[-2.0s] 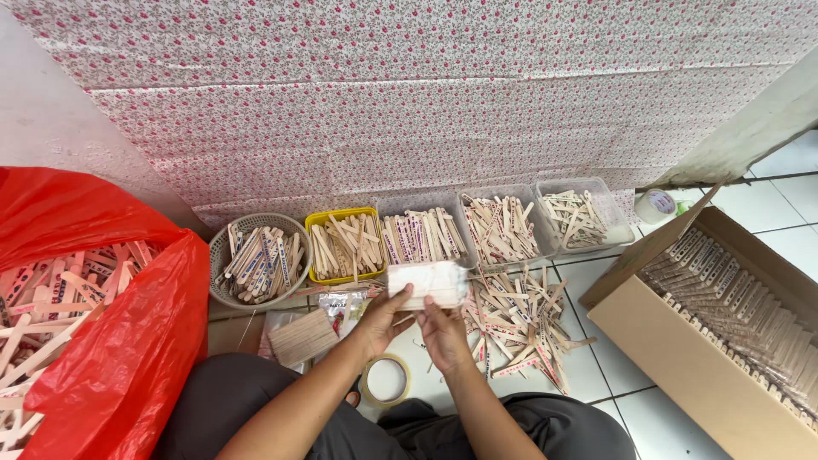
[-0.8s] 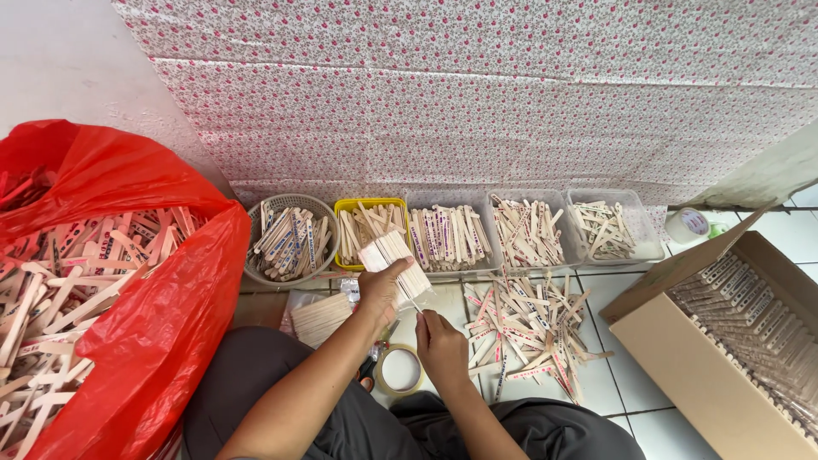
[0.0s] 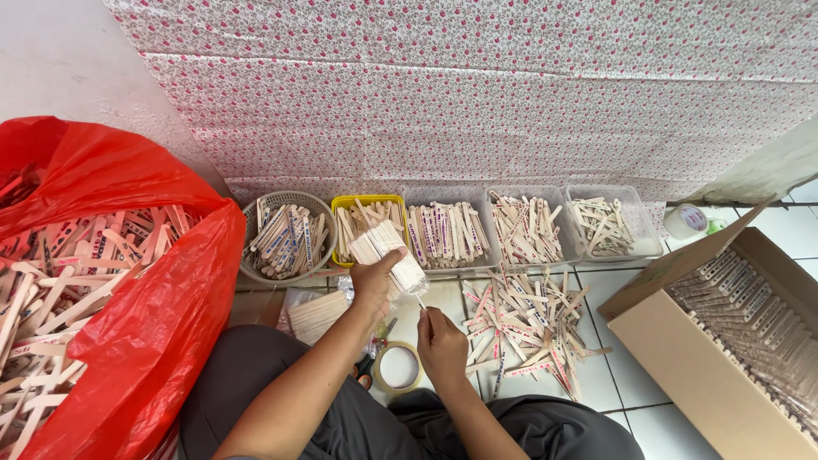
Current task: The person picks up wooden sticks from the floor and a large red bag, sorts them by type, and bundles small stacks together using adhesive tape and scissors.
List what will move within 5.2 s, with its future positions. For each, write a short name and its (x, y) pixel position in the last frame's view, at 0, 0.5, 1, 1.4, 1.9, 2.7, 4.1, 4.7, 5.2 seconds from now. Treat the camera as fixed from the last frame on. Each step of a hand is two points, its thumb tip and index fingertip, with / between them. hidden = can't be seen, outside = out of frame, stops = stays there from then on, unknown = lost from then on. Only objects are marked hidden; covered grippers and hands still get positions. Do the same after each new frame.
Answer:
stack of wooden sticks in clear plastic sleeve: (389, 258) (392, 260) (394, 261) (417, 270) (404, 271) (420, 268) (418, 296) (424, 303) (431, 291)
left hand: (405, 251)/(395, 246) (409, 251)/(399, 245) (415, 256)/(406, 250) (431, 281)/(404, 281) (421, 266)/(415, 261) (442, 288)/(427, 276) (420, 293)/(401, 276) (430, 306)/(415, 283) (440, 298)/(423, 278)
right hand: (424, 316)/(424, 318) (421, 314)/(420, 312) (418, 314)/(422, 311) (419, 318)/(420, 324) (420, 311)/(423, 311) (435, 310)/(437, 309) (471, 309)/(466, 312) (475, 328)/(456, 319) (455, 301)/(453, 294)

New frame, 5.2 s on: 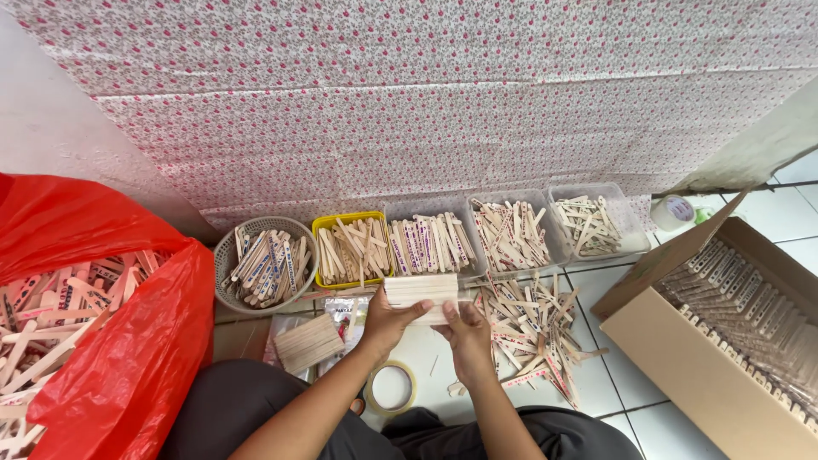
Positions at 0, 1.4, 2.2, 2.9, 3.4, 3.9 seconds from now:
stack of wooden sticks in clear plastic sleeve: (422, 296) (439, 310) (395, 275) (413, 301) (429, 326) (432, 322)
left hand: (430, 303)/(413, 284) (435, 317)/(439, 303) (395, 281)/(393, 260) (409, 312)/(412, 293) (432, 331)/(425, 325) (439, 326)/(434, 308)
right hand: (446, 305)/(444, 298) (438, 309)/(460, 287) (410, 339)/(404, 328) (458, 331)/(455, 324) (445, 313)/(445, 314) (447, 314)/(448, 319)

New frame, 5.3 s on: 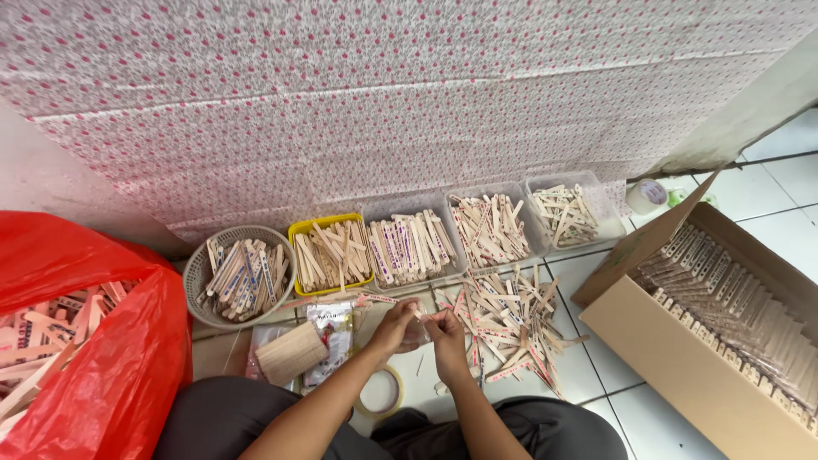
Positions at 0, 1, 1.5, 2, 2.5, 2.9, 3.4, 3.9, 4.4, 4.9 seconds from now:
stack of wooden sticks in clear plastic sleeve: (417, 328) (449, 393) (467, 431) (488, 457) (423, 370) (410, 368) (400, 377) (417, 354) (406, 339) (425, 375)
left hand: (413, 304)/(420, 302) (431, 335)/(424, 309) (438, 331)/(429, 317) (431, 315)/(419, 299) (404, 286)/(398, 288) (394, 266)/(399, 287) (404, 279)/(402, 291) (415, 301)/(419, 295) (419, 308)/(420, 297) (355, 286)/(359, 277)
right hand: (424, 316)/(433, 327) (427, 316)/(432, 303) (438, 314)/(442, 305) (430, 324)/(435, 308) (406, 341)/(405, 333) (420, 324)/(413, 322) (419, 323)/(415, 309) (426, 301)/(419, 293) (431, 303)/(424, 299) (438, 309)/(442, 294)

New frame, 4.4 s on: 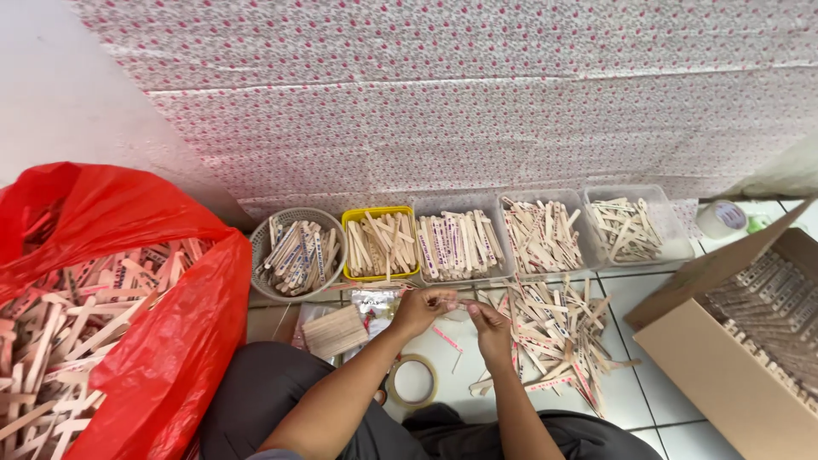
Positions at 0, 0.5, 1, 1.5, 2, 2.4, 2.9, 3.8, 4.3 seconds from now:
stack of wooden sticks in clear plastic sleeve: (455, 308) (463, 356) (479, 368) stops
yellowish roll of clear tape: (412, 381) (412, 381) (421, 367) (461, 324) (453, 342) (450, 344) (420, 349) (427, 312) (411, 326)
black-handled scissors: (382, 385) (382, 385) (382, 385) (382, 385) (382, 385) (382, 385) (382, 385) (418, 359) (463, 348)
left hand: (456, 306)/(458, 296) (396, 278)/(400, 270) (397, 277)/(401, 270) (438, 331)/(442, 298) (446, 311)/(449, 303) (444, 310)/(443, 305) (435, 300)/(431, 299) (423, 282)/(420, 284) (419, 295)/(418, 292)
right hand: (469, 303)/(462, 298) (475, 311)/(479, 297) (434, 348)/(431, 339) (476, 319)/(476, 311) (464, 319)/(465, 310) (459, 323)/(459, 313) (438, 329)/(439, 316) (422, 379)/(427, 370) (473, 368)/(471, 353)

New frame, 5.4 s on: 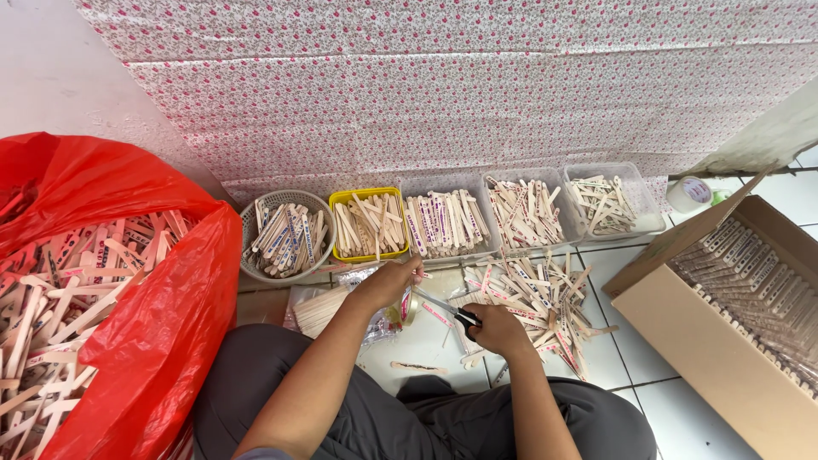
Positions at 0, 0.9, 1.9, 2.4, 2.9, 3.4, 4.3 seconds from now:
stack of wooden sticks in clear plastic sleeve: (472, 319) (472, 319) (459, 318) (476, 267) stops
yellowish roll of clear tape: (406, 307) (380, 297) (369, 300) stops
black-handled scissors: (456, 314) (452, 315) (421, 331) stops
left hand: (418, 283)/(417, 281) (393, 262)/(392, 261) (433, 278)/(427, 288) (442, 276)/(439, 257) (441, 293)/(437, 268) (441, 287)/(434, 266) (440, 296)/(431, 287)
right hand: (473, 329)/(463, 311) (464, 332)/(457, 318) (456, 315)/(469, 301) (467, 283)/(481, 267) (463, 287)/(475, 274) (464, 282)/(462, 280) (463, 282)/(461, 278)

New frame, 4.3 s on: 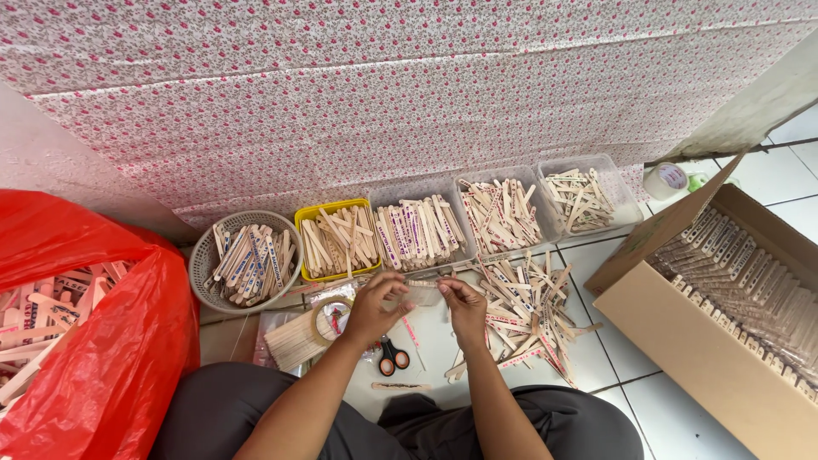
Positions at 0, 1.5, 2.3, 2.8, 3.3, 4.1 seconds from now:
left hand: (416, 302)/(407, 292) (394, 274)/(418, 296) (424, 328)/(421, 321) (425, 328)/(419, 321) (426, 303)/(428, 303) (430, 313)/(426, 303)
right hand: (440, 284)/(438, 280) (442, 286)/(444, 268) (446, 293)/(441, 264) (428, 292)/(429, 281) (428, 292)/(430, 284) (435, 304)/(435, 318)

